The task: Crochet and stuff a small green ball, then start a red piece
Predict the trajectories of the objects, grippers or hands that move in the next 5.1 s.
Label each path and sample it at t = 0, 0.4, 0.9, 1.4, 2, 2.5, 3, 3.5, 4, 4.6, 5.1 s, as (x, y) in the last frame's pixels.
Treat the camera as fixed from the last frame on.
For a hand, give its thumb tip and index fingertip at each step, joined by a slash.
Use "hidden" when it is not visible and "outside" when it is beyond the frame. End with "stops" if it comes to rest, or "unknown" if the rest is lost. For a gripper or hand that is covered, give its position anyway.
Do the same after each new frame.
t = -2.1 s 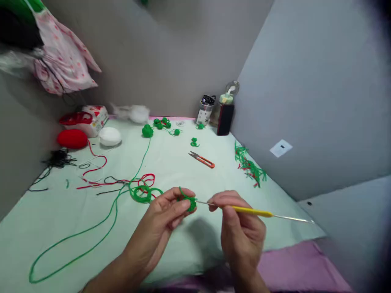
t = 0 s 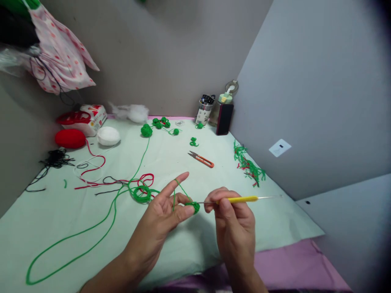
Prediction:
yellow-handled crochet hook: (239, 199) (249, 217) (243, 214) (241, 209) (247, 221) (248, 205) (247, 210) (237, 198) (235, 200) (252, 214) (248, 210)
small green crochet piece: (195, 208) (193, 205) (197, 208) (196, 205) (188, 204) (193, 204) (190, 201) (192, 210) stops
left hand: (198, 202)/(188, 173) (196, 201)/(192, 187) (201, 204)/(189, 173) (197, 201)/(187, 173) (193, 201)/(183, 172) (194, 199)/(190, 177) (192, 195)/(192, 181) (194, 201)/(195, 181) (196, 203)/(195, 186) (193, 201)/(192, 188) (194, 202)/(194, 190)
right hand: (222, 198)/(213, 202) (221, 204)/(213, 205) (214, 203)/(206, 204) (216, 201)/(207, 200) (216, 210)/(206, 206) (223, 202)/(213, 203) (217, 202)/(210, 201) (218, 196)/(209, 198) (216, 198)/(207, 200) (226, 203)/(216, 201) (222, 204)/(209, 206)

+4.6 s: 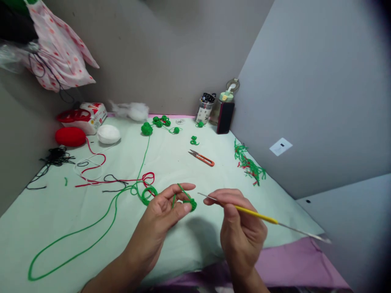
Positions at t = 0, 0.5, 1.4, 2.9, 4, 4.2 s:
yellow-handled crochet hook: (254, 213) (249, 209) (244, 204) (240, 200) (236, 200) (237, 195)
left hand: (194, 200)/(193, 186) (195, 201)/(195, 188) (196, 204)/(196, 192) (196, 206)/(192, 178) stops
right hand: (228, 202)/(217, 200) (224, 203)/(211, 204) (221, 200)/(211, 203) (222, 199)/(213, 203) (214, 198)/(208, 200) (220, 194)/(212, 199)

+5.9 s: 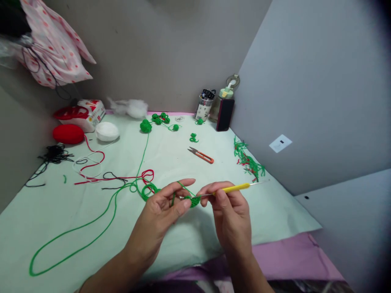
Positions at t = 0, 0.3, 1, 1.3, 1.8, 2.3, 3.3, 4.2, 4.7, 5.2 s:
yellow-handled crochet hook: (235, 188) (238, 215) (232, 210) (244, 200) (232, 185) (237, 225) (213, 241) (235, 191) (241, 215) (245, 203)
small green crochet piece: (194, 201) (187, 199) (193, 200) (187, 195) (195, 201) (188, 196) (195, 201) (196, 202) (188, 199) (188, 197)
right hand: (218, 189)/(209, 192) (208, 206)/(198, 203) (202, 202)/(195, 197) (216, 194)/(210, 194) (218, 185)/(209, 192) (208, 210)/(198, 206) (199, 208)/(189, 202) (217, 191)/(209, 193) (212, 207)/(204, 202) (218, 198)/(211, 196)

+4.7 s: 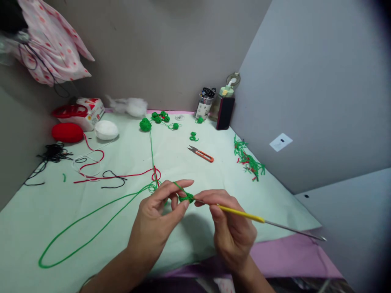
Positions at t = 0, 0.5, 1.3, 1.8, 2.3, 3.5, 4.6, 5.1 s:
yellow-handled crochet hook: (241, 213) (245, 202) (230, 200) (231, 191) (216, 237) (231, 193) (240, 195) (247, 205)
green yarn strand: (151, 188) (151, 189) (152, 189) (155, 191) (154, 192) (153, 192) (151, 193) (145, 196)
left hand: (188, 201)/(192, 184) (190, 191)/(191, 175) (197, 194)/(190, 171) (201, 206)/(196, 178) (195, 193)/(192, 175) (196, 200)/(186, 168) (196, 195)/(193, 173) (192, 191)/(193, 178)
right hand: (212, 206)/(204, 201) (217, 196)/(210, 195) (205, 196)/(197, 197) (212, 190)/(205, 195) (197, 205)/(190, 199) (209, 192)/(201, 193) (217, 193)/(208, 196) (217, 197)/(211, 195)

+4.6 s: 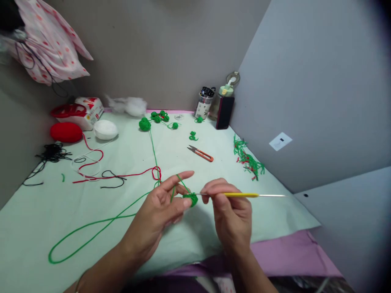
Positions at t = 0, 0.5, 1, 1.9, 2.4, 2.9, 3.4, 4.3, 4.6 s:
yellow-handled crochet hook: (239, 195) (247, 204) (235, 187) (234, 206) (229, 197) (239, 198) (243, 195) (233, 188) (237, 196)
small green crochet piece: (192, 199) (185, 194) (191, 199) (189, 197) (193, 200) (185, 197) (189, 199) (192, 199) (186, 199)
left hand: (196, 195)/(193, 172) (191, 191)/(193, 177) (191, 196)/(191, 179) (196, 195)/(192, 175) (196, 198)/(195, 178) (189, 197)/(191, 179) (191, 193)/(191, 175) (191, 197)/(193, 181) (190, 199)/(190, 182)
right hand: (217, 192)/(207, 195) (217, 197)/(210, 195) (219, 188)/(208, 191) (203, 199)/(197, 195) (208, 192)/(200, 193) (213, 195)/(203, 193) (220, 193)/(210, 194) (214, 187)/(204, 190) (214, 194)/(204, 194)

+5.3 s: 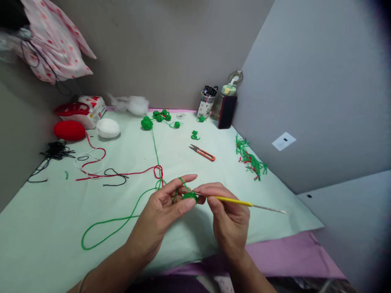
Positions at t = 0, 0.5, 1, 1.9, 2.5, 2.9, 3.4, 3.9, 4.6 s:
yellow-handled crochet hook: (233, 201) (231, 195) (235, 186) (236, 196) (239, 196) (233, 185) (224, 235) (235, 201) (236, 187)
right hand: (205, 196)/(197, 194) (210, 192)/(202, 192) (217, 186)/(207, 190) (214, 193)/(203, 195) (216, 194)/(208, 195) (216, 186)/(207, 189) (200, 208)/(188, 201) (207, 194)/(198, 193) (214, 188)/(205, 188)

